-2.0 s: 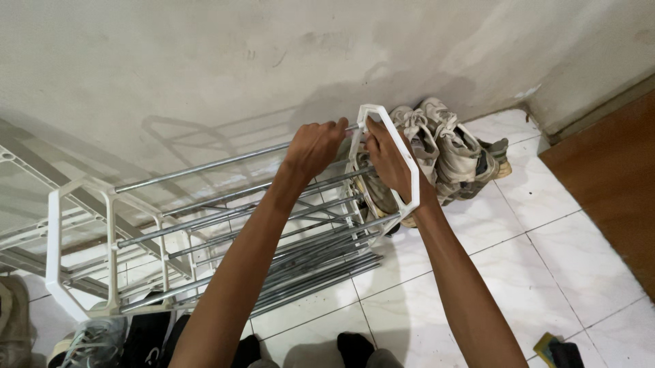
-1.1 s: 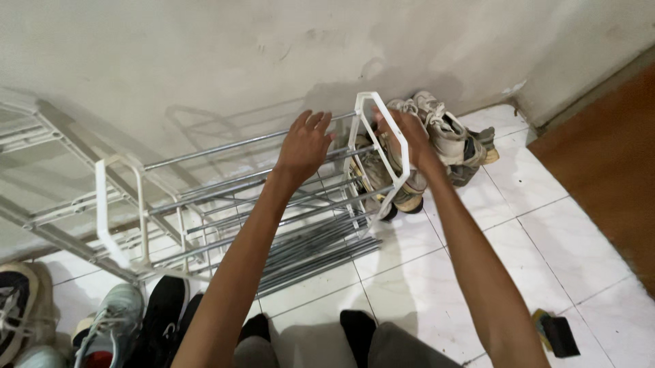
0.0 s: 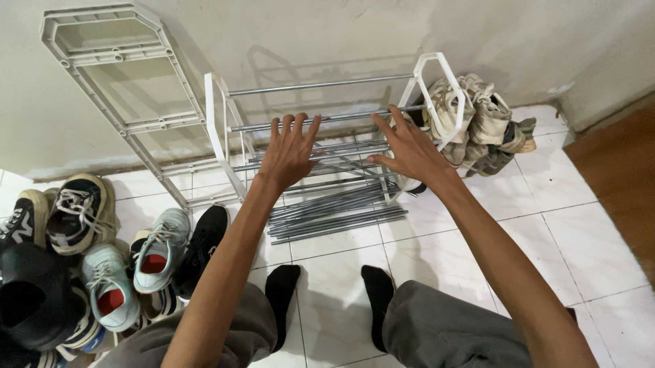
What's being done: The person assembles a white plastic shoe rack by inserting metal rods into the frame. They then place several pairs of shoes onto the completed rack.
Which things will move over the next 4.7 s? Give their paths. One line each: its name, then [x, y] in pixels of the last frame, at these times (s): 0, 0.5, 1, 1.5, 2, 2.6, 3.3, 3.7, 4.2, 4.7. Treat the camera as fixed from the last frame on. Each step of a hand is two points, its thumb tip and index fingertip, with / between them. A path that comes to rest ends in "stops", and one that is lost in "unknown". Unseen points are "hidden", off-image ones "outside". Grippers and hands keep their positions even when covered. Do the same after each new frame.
white shoe rack with metal rods: [327, 133] [326, 124] [329, 111] [317, 113] [304, 146] stops
left hand: [325, 155]/[317, 114] [327, 137]/[317, 98] [327, 121]/[321, 82] [316, 122]/[311, 86] [332, 127]/[330, 92] [355, 169]/[362, 147] [354, 197]/[360, 185] [355, 200]/[359, 188] [348, 197]/[349, 190] [347, 199]/[345, 194]
right hand: [366, 161]/[375, 114] [394, 137]/[378, 92] [394, 124]/[377, 80] [380, 120]/[374, 84] [359, 143]/[363, 110] [381, 158]/[379, 142] [378, 205]/[381, 193] [372, 198]/[374, 188] [362, 198]/[366, 190] [357, 204]/[360, 194]

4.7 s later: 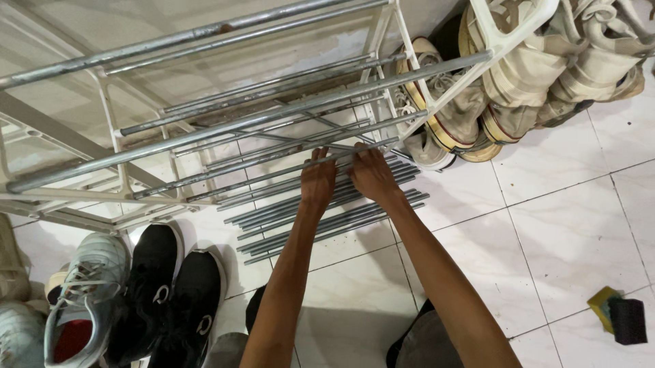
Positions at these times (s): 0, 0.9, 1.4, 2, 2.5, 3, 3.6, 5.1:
bundle of gray metal rods: [322, 206] [328, 204] [327, 210] [330, 211] [337, 205] [338, 214] [332, 215] [332, 215]
single gray metal rod: [353, 133] [353, 133] [353, 133] [353, 133] [353, 133] [353, 133] [353, 133] [450, 171]
left hand: [335, 167]/[332, 160] [330, 169]/[331, 164] [325, 169]/[331, 158] [338, 185]/[346, 166] [355, 227]/[342, 179] [358, 237]/[348, 193] [359, 179]/[352, 150] [391, 189]/[406, 166]
right hand: [351, 172]/[354, 156] [358, 174]/[362, 159] [361, 185]/[360, 172] [367, 194]/[367, 174] [386, 194]/[389, 175] [361, 235]/[369, 195] [373, 180]/[386, 152] [431, 203]/[433, 178]

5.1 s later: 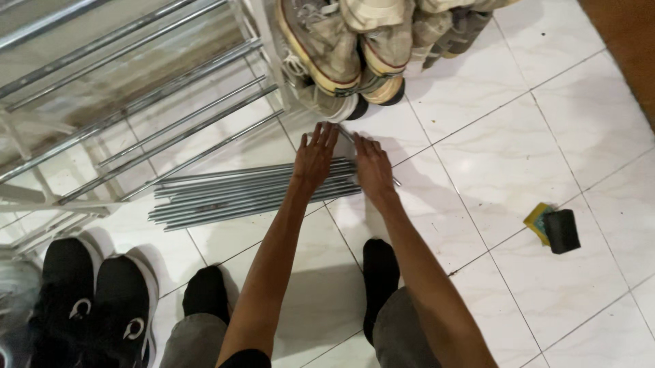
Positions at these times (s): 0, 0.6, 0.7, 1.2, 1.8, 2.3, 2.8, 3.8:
single gray metal rod: [333, 123] [370, 148] [373, 149] [382, 156] [338, 157] [285, 169] [266, 174] hidden
left hand: [325, 154]/[333, 127] [330, 153]/[336, 128] [328, 153]/[335, 129] [330, 158]/[335, 143] [257, 172]/[254, 156] [257, 182]/[249, 160] [268, 220]/[248, 171] [266, 210]/[254, 177]
right hand: [363, 160]/[358, 134] [407, 171]/[407, 154] [411, 174]/[411, 156] [373, 165]/[363, 151] [336, 161]/[324, 155] [285, 165]/[278, 159] [279, 171]/[278, 169] [281, 209]/[274, 172]

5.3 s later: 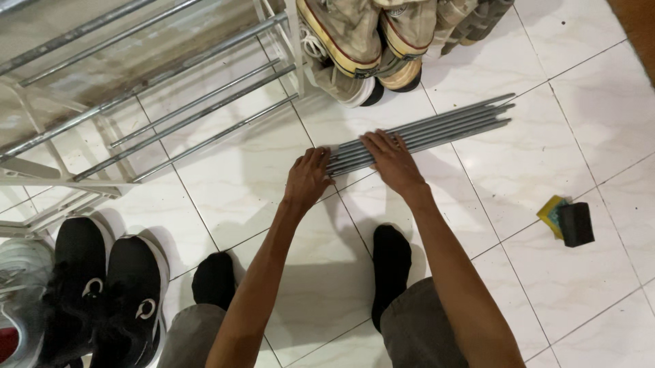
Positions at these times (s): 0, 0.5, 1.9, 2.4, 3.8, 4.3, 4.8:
bundle of gray metal rods: [414, 136] [425, 135] [436, 119] stops
left hand: [333, 184]/[328, 151] [339, 175]/[341, 148] [303, 154]/[301, 137] [263, 145]/[254, 123] outside outside outside
right hand: [371, 167]/[362, 138] [372, 170]/[362, 140] [310, 157]/[311, 131] [284, 125]/[290, 108] outside outside outside

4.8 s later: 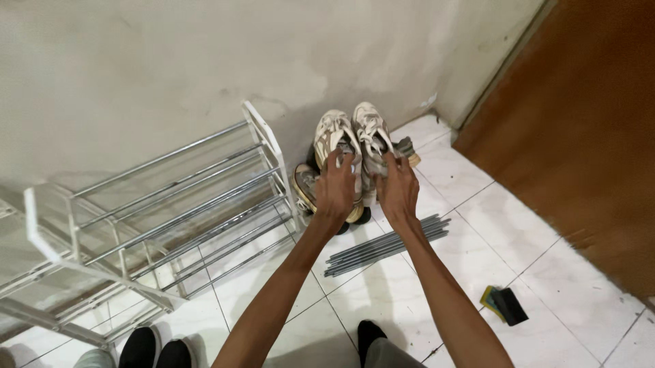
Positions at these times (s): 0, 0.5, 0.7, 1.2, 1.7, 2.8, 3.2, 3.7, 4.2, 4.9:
white and beige sneaker: [338, 143] [317, 174] [251, 192] [62, 261] [100, 312] [198, 320] [198, 317] [196, 306] [193, 287] [182, 276]
white and beige sneaker: [372, 136] [398, 180] [336, 181] [141, 236] [163, 289] [238, 296] [230, 294] [223, 284] [217, 269] [208, 260]
left hand: [355, 174]/[351, 155] [348, 175]/[343, 150] [311, 184]/[303, 155] [207, 236]/[188, 216] [211, 296]/[192, 275] [230, 350]/[223, 337] [225, 349]/[219, 337] [217, 333]/[211, 326] [210, 316]/[203, 306] [194, 305]/[191, 295]
right hand: [378, 173]/[385, 153] [379, 174]/[392, 148] [348, 178]/[361, 151] [246, 227]/[251, 196] [247, 279]/[253, 257] [267, 329]/[270, 308] [256, 333]/[257, 316] [242, 316]/[243, 302] [231, 298]/[232, 286] [217, 292]/[216, 282]

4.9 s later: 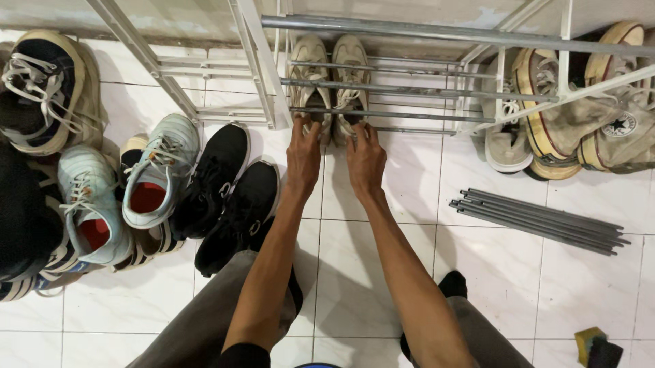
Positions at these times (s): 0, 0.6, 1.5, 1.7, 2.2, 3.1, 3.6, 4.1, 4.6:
white and beige sneaker: [310, 87] [305, 83] [302, 67] stops
white and beige sneaker: [351, 87] [347, 83] [344, 69] stops
gray canvas high-top sneaker: [551, 107] [551, 107] [581, 59] [577, 57] [584, 55] [596, 129] [530, 186] [491, 212] [420, 189]
gray canvas high-top sneaker: [617, 112] [617, 112] [640, 58] [632, 57] [636, 49] [648, 128] [584, 196] [546, 220] [473, 190]
left hand: [316, 136]/[319, 123] [344, 130]/[341, 119] [580, 125]/[588, 85] [578, 117]/[578, 80] [574, 103]/[582, 84] [570, 170]/[581, 155] [504, 228]/[512, 212] [464, 255]/[469, 242] [401, 234]/[405, 218]
right hand: [348, 139]/[354, 126] [363, 141]/[369, 117] [623, 114]/outside [609, 110]/outside [609, 111]/[635, 111] [621, 189]/[642, 192] [557, 254]/[575, 257] [518, 278]/[530, 289] [463, 245]/[474, 253]

